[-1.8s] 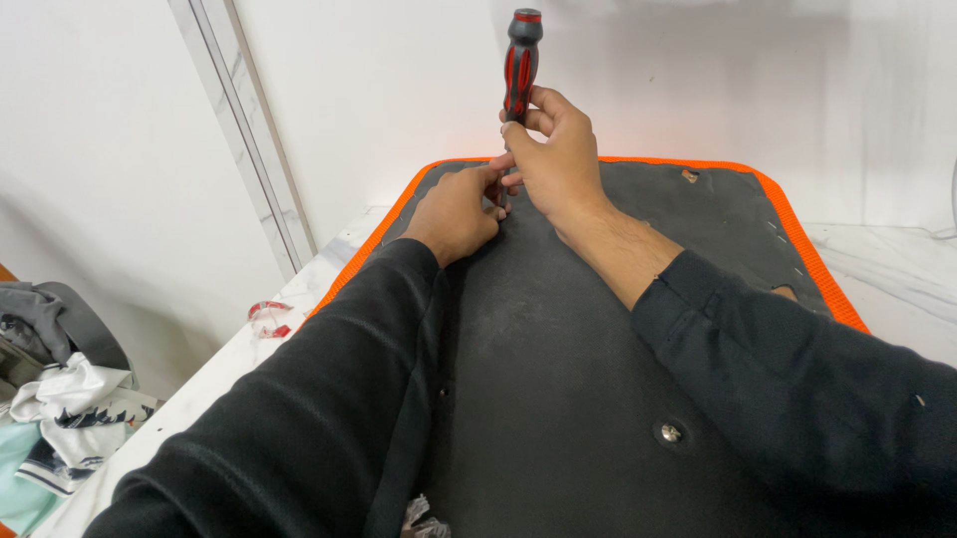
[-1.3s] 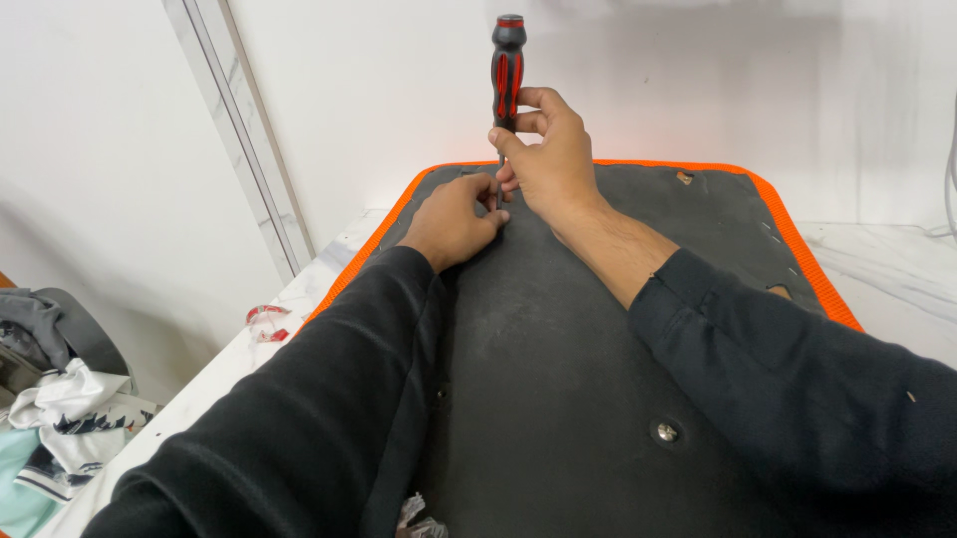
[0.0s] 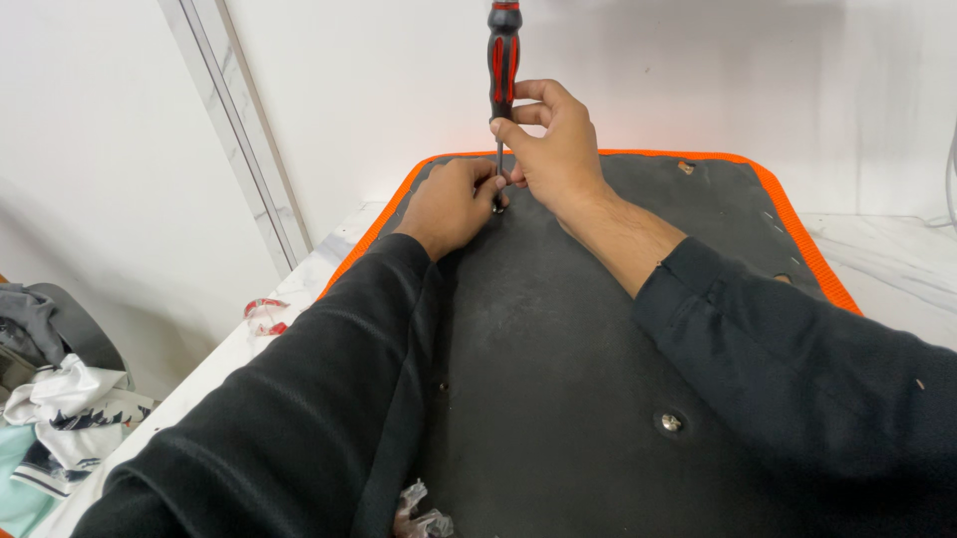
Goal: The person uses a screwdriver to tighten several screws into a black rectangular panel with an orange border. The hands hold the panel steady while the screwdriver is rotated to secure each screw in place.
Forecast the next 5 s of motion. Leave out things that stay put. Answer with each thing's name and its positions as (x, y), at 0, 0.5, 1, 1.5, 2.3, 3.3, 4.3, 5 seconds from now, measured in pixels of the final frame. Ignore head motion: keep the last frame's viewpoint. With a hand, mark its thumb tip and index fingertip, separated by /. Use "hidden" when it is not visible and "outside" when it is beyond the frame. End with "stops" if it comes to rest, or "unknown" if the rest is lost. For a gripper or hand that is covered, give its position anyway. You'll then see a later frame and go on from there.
red and black screwdriver: (501, 102) (511, 98) (516, 99) (555, 85) (634, 71) (697, 85) (679, 90) (668, 86)
left hand: (495, 181)/(501, 194) (496, 180)/(499, 196) (500, 207)/(506, 195) (493, 203)/(504, 178) (610, 220)/(618, 215) (639, 219)/(640, 207) (659, 207)/(654, 186) (650, 200)/(644, 191)
right hand: (496, 124)/(513, 93) (498, 121)/(512, 88) (494, 119)/(520, 96) (532, 100)/(554, 81) (618, 59)/(614, 78) (673, 84)/(685, 82) (646, 100)/(671, 105) (641, 94)/(653, 109)

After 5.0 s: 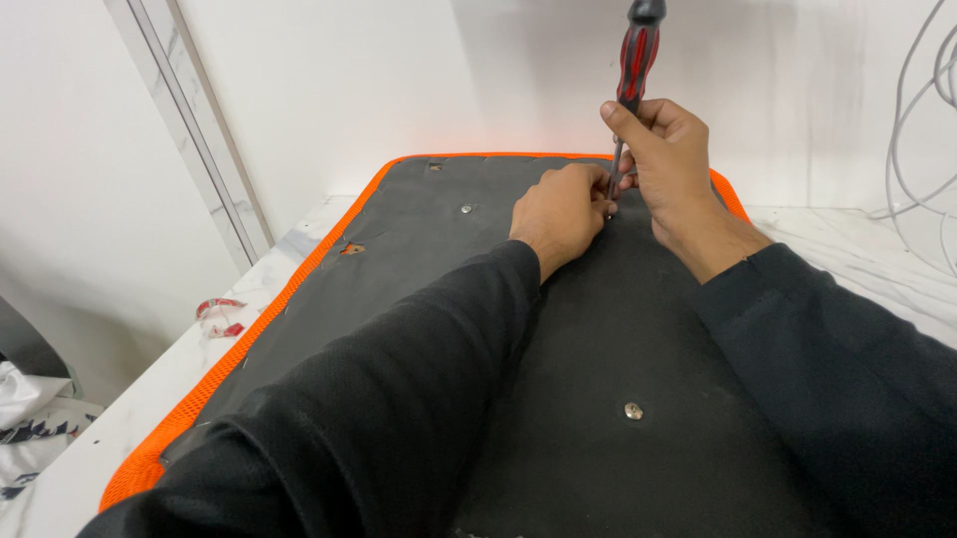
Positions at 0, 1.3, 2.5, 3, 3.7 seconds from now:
red and black screwdriver: (628, 102) (626, 101) (627, 99) (633, 99) (653, 103)
right hand: (604, 107)/(613, 121) (609, 109)/(623, 115) (613, 110)/(641, 101) (608, 110)/(639, 110) (628, 112)/(659, 102)

